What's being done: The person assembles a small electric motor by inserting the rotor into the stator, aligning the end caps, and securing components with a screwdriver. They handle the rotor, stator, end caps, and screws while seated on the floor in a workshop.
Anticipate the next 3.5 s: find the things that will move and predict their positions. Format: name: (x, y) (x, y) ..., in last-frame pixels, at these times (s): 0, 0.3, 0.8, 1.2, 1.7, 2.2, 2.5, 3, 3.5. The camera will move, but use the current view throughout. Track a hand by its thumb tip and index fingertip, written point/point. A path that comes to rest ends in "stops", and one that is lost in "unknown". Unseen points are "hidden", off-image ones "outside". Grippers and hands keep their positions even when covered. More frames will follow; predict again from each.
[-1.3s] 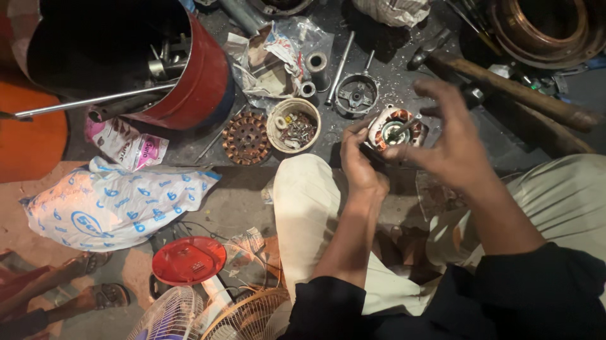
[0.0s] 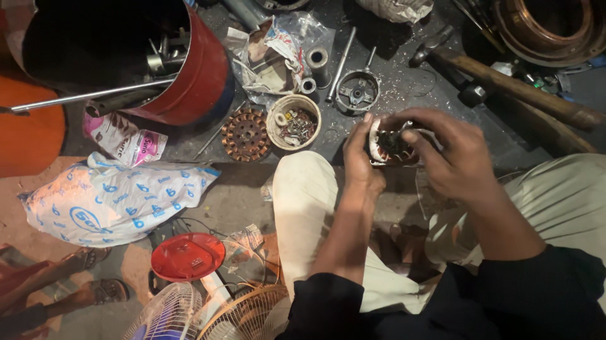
copper-wound motor stator: (394, 143) (393, 141) (392, 141) (391, 142) (387, 142) (356, 143) (333, 142) (336, 145) (332, 149)
metal rotor with shaft: (396, 143) (394, 139) (394, 138) (391, 142) (387, 140) (355, 142) (332, 141) (337, 144) hidden
round metal motor end cap: (357, 92) (357, 92) (357, 92) (357, 92) (357, 92) (357, 92) (345, 94) (418, 102) (364, 127)
left hand: (366, 111)/(380, 108) (365, 113)/(382, 108) (365, 113)/(378, 108) (363, 116)/(377, 110) (359, 118)/(373, 110) (323, 125)/(338, 116) (299, 128)/(313, 118) (301, 133)/(311, 125) (301, 135)/(312, 127)
right hand: (404, 136)/(401, 113) (396, 129)/(409, 109) (398, 127)/(405, 110) (397, 130)/(400, 114) (395, 133)/(390, 115) (378, 92)/(374, 64) (362, 104)/(350, 91) (438, 122)/(416, 114) (388, 134)/(365, 124)

